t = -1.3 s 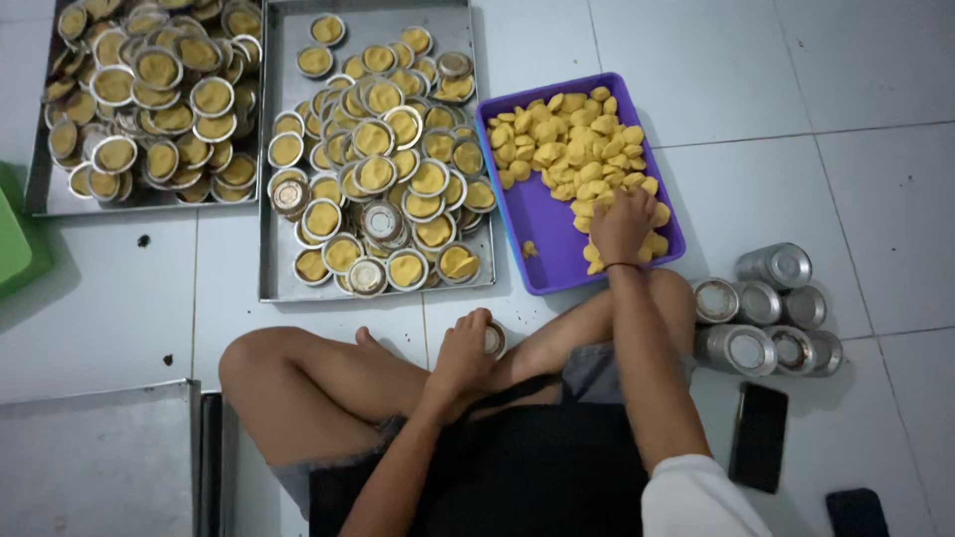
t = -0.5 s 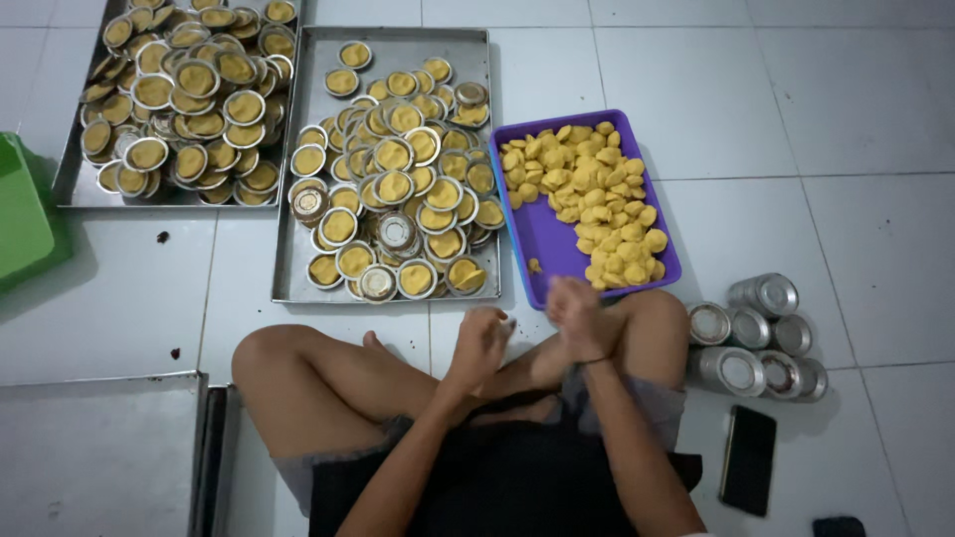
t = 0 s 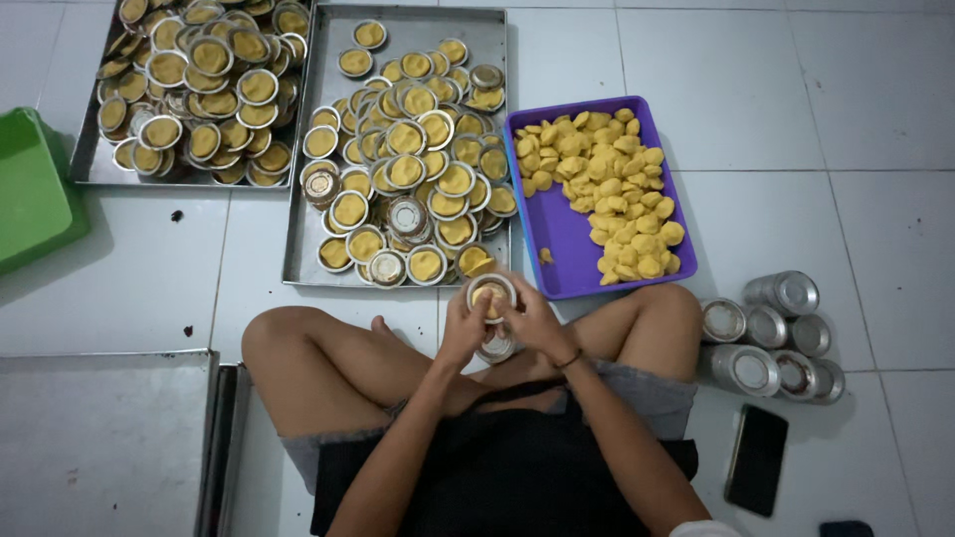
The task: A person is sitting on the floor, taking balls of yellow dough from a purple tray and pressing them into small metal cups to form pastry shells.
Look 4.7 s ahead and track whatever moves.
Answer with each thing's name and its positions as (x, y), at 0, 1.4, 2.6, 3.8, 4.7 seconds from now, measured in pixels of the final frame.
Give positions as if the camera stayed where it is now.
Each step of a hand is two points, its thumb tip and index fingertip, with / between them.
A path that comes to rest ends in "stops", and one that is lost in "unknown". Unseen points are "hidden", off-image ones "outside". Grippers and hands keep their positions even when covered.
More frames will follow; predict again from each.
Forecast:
small metal cup: (491, 297) (488, 308) (446, 251) stops
small metal cup: (497, 345) (497, 345) (477, 303) (484, 299) (488, 297)
yellow dough ball: (488, 298) (488, 310) (446, 251) stops
left hand: (488, 289)/(496, 283) (492, 287)/(496, 287) (474, 281)/(473, 291) (480, 279)/(481, 289) (482, 285)/(469, 280)
right hand: (494, 296)/(492, 274) (501, 295)/(502, 293) (620, 250)/(629, 250) (547, 256)/(544, 253) (579, 231)/(585, 260)

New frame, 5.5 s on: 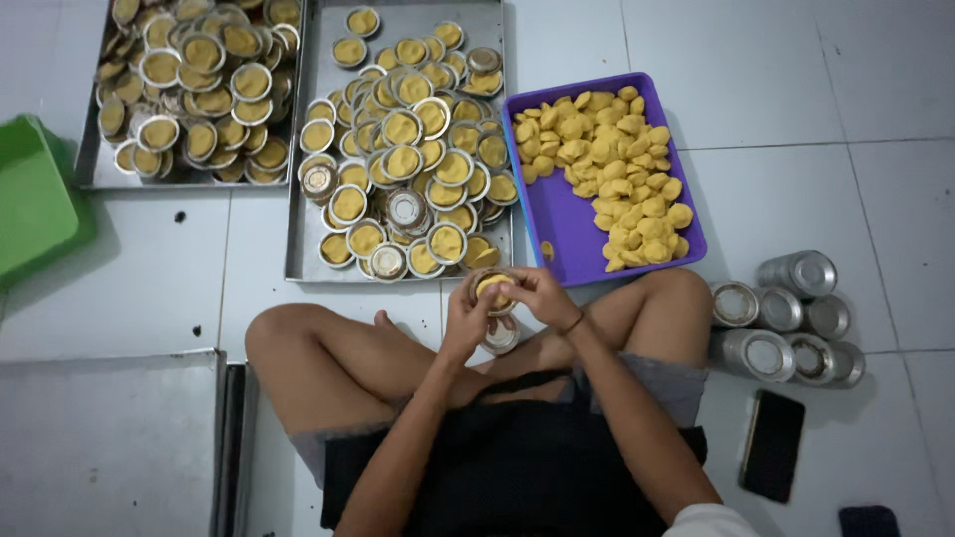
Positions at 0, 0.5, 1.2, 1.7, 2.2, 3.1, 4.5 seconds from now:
small metal cup: (494, 291) (493, 293) (462, 153) stops
small metal cup: (500, 334) (500, 334) (500, 334) (500, 334) (501, 335) (496, 316) (495, 300)
yellow dough ball: (494, 288) (493, 293) (462, 153) stops
yellow dough ball: hidden hidden hidden hidden (641, 194) hidden (571, 261)
left hand: (497, 284)/(499, 270) (495, 281)/(500, 272) (509, 355)/(503, 311) (506, 355)/(497, 321) (507, 353)/(498, 321) (511, 313)/(490, 323) (485, 286)/(474, 303)
right hand: (496, 284)/(489, 280) (497, 267)/(494, 284) (621, 231)/(629, 220) (614, 222)/(629, 209) (623, 198)/(634, 190) (564, 239)/(562, 214) (558, 245)/(565, 265)

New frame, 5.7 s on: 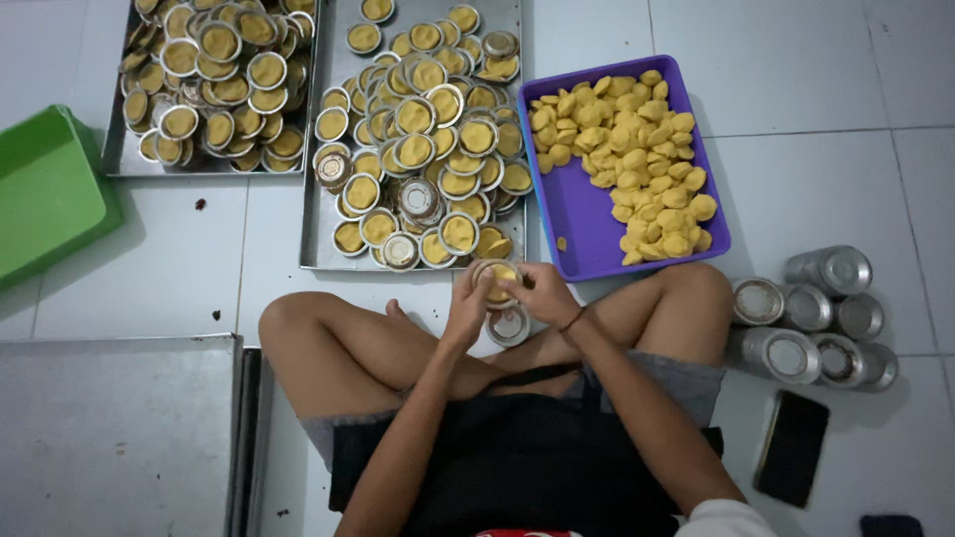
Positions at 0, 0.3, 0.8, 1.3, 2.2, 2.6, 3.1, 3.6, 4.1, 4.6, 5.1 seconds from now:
small metal cup: (497, 283) (512, 286) (407, 178) stops
small metal cup: (507, 325) (507, 325) (507, 325) (507, 325) (506, 322) (512, 297) (493, 273) (497, 278) (413, 124) stops
small metal cup: hidden hidden hidden hidden hidden hidden (505, 322) (505, 322) (505, 322) (509, 322) (507, 298)
yellow dough ball: (500, 280) (513, 286) (407, 178) stops
yellow dough ball: hidden hidden hidden (658, 209) (604, 229) (585, 252) (490, 271) (495, 277) (413, 124) stops
left hand: (486, 264)/(496, 262) (501, 269)/(502, 258) (524, 340)/(516, 298) (521, 342)/(512, 307) (519, 339)/(521, 307) (516, 296)/(509, 299) (498, 273)/(493, 254) (513, 280)/(507, 259) (513, 343)/(509, 301) (518, 331)/(515, 304) (513, 301)/(497, 305)
right hand: (496, 280)/(517, 293) (524, 276)/(526, 284) (649, 227)/(678, 198) (652, 220)/(663, 197) (583, 226)/(591, 228) (564, 245)/(577, 258) (492, 274)/(494, 245) (502, 256)/(516, 283) (514, 243)/(498, 228) (545, 223)/(556, 224) (692, 180)/(676, 230)

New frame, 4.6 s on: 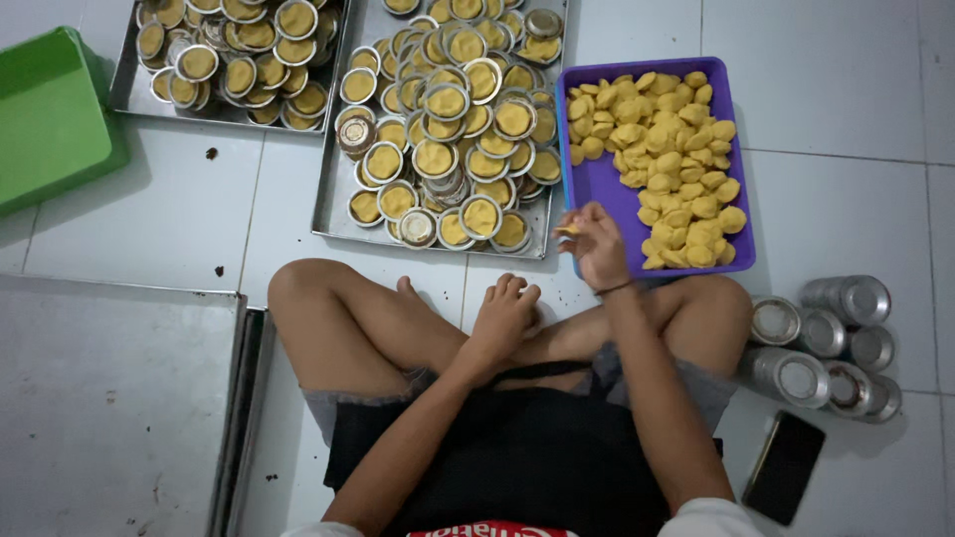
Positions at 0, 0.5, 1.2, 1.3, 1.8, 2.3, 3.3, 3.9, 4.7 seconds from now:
small metal cup: (525, 316) (528, 292) (537, 296) (539, 297) (539, 300) (534, 284) (522, 266) (526, 275) (514, 267)
yellow dough ball: hidden hidden (683, 242) (616, 234) (603, 237) (602, 279) (525, 265) (526, 276) (515, 267)
left hand: (530, 326)/(530, 299) (530, 296)/(514, 298) (541, 298)/(520, 299) (538, 294)/(520, 300) (536, 297)/(520, 301) (524, 272)/(517, 282) (523, 266)/(527, 256) (525, 266)/(531, 259) (518, 256)/(519, 246)
right hand: (573, 220)/(584, 222) (732, 193)/(708, 242) (657, 229)/(659, 220) (632, 223)/(640, 206) (605, 242)/(605, 232) (606, 241)/(617, 264) (514, 277)/(526, 256) (530, 256)/(523, 242) (532, 253)/(539, 242)

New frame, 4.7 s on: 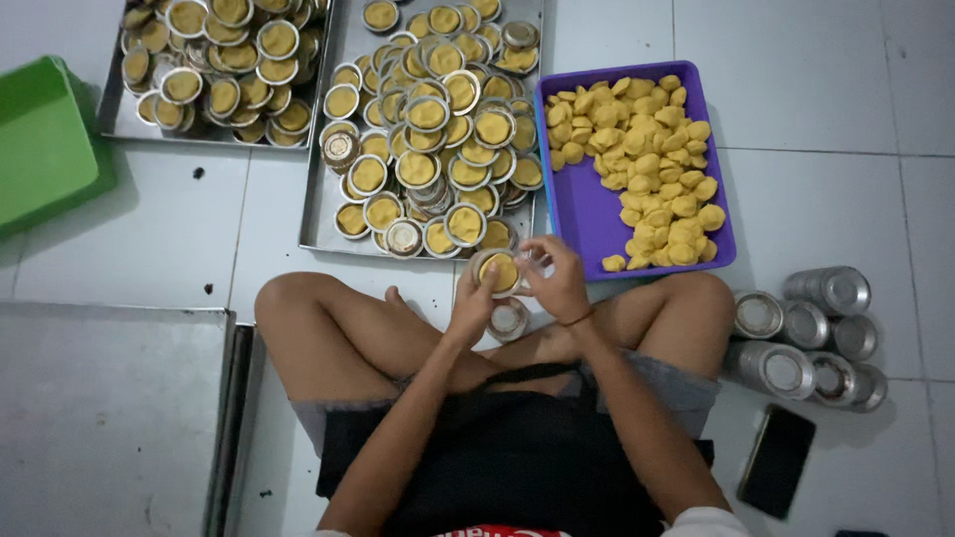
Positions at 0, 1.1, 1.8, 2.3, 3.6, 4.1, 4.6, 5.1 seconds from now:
small metal cup: (498, 273) (459, 164) stops
small metal cup: (506, 318) (480, 278) (486, 277) (487, 278) (489, 278) (494, 279) (497, 273) (499, 272)
yellow dough ball: (500, 273) (459, 164) stops
yellow dough ball: hidden (683, 212) (690, 209) hidden (627, 245) (582, 236) (494, 273) (497, 271)
left hand: (501, 262)/(503, 252) (468, 254)/(471, 258) (477, 256)/(480, 258) (479, 256)/(482, 257) (489, 259)/(489, 257) (486, 261)/(491, 263) (492, 259)/(492, 251) (503, 270)/(504, 254)
right hand: (515, 259)/(521, 247) (662, 216)/(679, 204) (675, 219)/(698, 208) (654, 244)/(667, 231) (609, 247)/(600, 236) (571, 247)/(583, 214) (492, 264)/(501, 267) (496, 268)/(519, 288)

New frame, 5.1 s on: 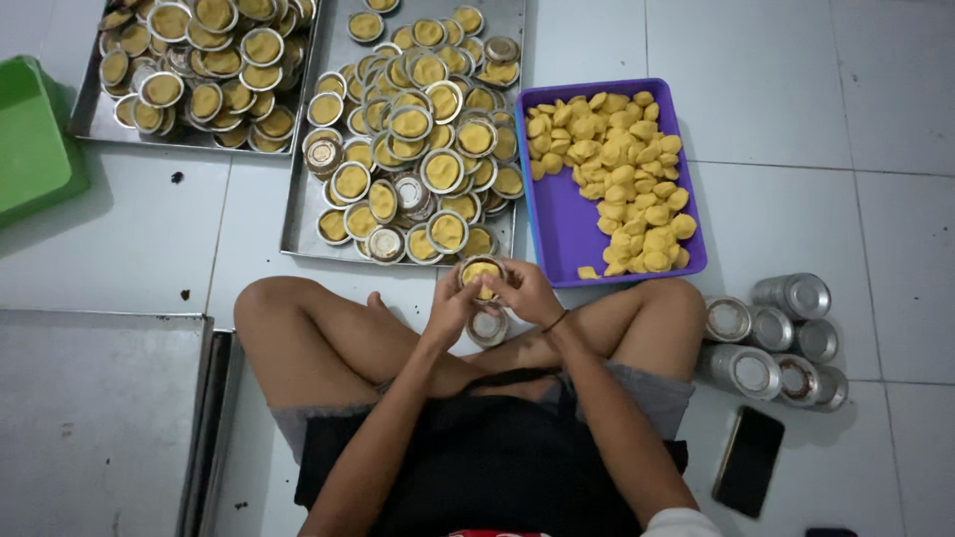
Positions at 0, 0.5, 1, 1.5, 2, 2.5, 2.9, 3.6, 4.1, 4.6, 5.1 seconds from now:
small metal cup: (482, 279) (490, 278) (492, 280) (486, 288) (463, 199) (410, 125) stops
small metal cup: (486, 324) (486, 324) (486, 324) (486, 324) (486, 324) (486, 324) (488, 331) (487, 329) (489, 310) (490, 309) (495, 296)
yellow dough ball: (480, 277) (489, 277) (492, 278) (486, 288) (463, 199) (410, 125) stops
left hand: (486, 276)/(487, 261) (499, 282)/(491, 260) (496, 286)/(483, 259) (488, 281)/(481, 262) (480, 278)/(460, 257) (483, 347)/(484, 311) (476, 344)/(490, 313) (500, 333)/(490, 323) (497, 302)/(479, 305) (497, 302)/(478, 303) (486, 280)/(492, 283)
right hand: (479, 273)/(501, 293) (583, 270)/(587, 272) (576, 297)/(566, 257) (496, 282)/(495, 267) (506, 244)/(511, 213) (605, 205)/(621, 198) (599, 205)/(613, 196) (620, 261)/(619, 261) (588, 269)/(594, 274) (556, 289)/(550, 282) (513, 268)/(533, 288)

